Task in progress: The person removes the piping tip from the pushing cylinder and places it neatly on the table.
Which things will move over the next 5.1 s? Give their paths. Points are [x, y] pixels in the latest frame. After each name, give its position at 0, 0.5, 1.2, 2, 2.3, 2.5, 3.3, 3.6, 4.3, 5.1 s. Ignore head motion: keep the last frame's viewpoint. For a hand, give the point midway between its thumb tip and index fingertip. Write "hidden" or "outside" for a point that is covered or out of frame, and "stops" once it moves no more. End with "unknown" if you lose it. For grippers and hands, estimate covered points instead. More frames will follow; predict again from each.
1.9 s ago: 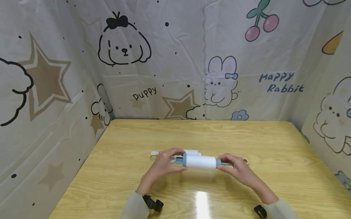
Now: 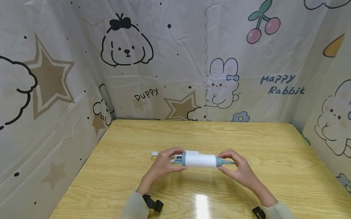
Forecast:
white piping cylinder with blue plunger cap: [197, 161] [197, 160] [196, 159] [196, 161] [195, 160] [195, 160] [188, 166] [186, 169] [183, 171] [182, 171]
left hand: [185, 158] [185, 159] [184, 158] [184, 158] [184, 158] [184, 158] [177, 164] [176, 166] stops

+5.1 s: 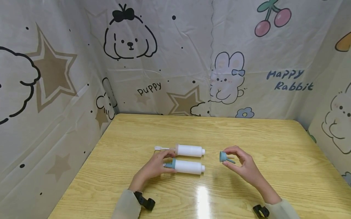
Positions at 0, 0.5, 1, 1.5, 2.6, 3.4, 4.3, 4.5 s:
blue screw ring: [223, 156] [217, 156] [205, 158] [203, 160] [201, 158] [201, 160] [207, 159] [211, 160]
blue piping tip: [230, 161] [224, 160] [213, 161] [210, 163] [206, 160] [196, 160] [196, 158] [196, 157]
left hand: [176, 162] [185, 156] [198, 159] [202, 159] [200, 158] [199, 160] [195, 157] [195, 157]
right hand: [222, 156] [216, 155] [205, 158] [202, 159] [208, 159] [204, 158] [206, 158] [210, 159]

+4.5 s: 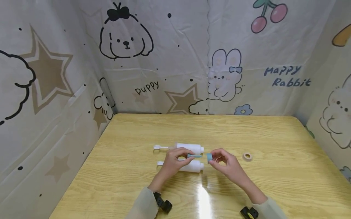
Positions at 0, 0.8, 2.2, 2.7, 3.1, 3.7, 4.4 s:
blue screw ring: [210, 158] [231, 159] [251, 163] [252, 170] [253, 172] stops
blue piping tip: [194, 156] [200, 156] [220, 159] [222, 161] [224, 164] [229, 171] [228, 176]
left hand: [193, 155] [199, 156] [218, 159] [220, 160] [224, 164] [228, 170] [225, 174]
right hand: [208, 157] [229, 158] [249, 162] [249, 169] [250, 171] stops

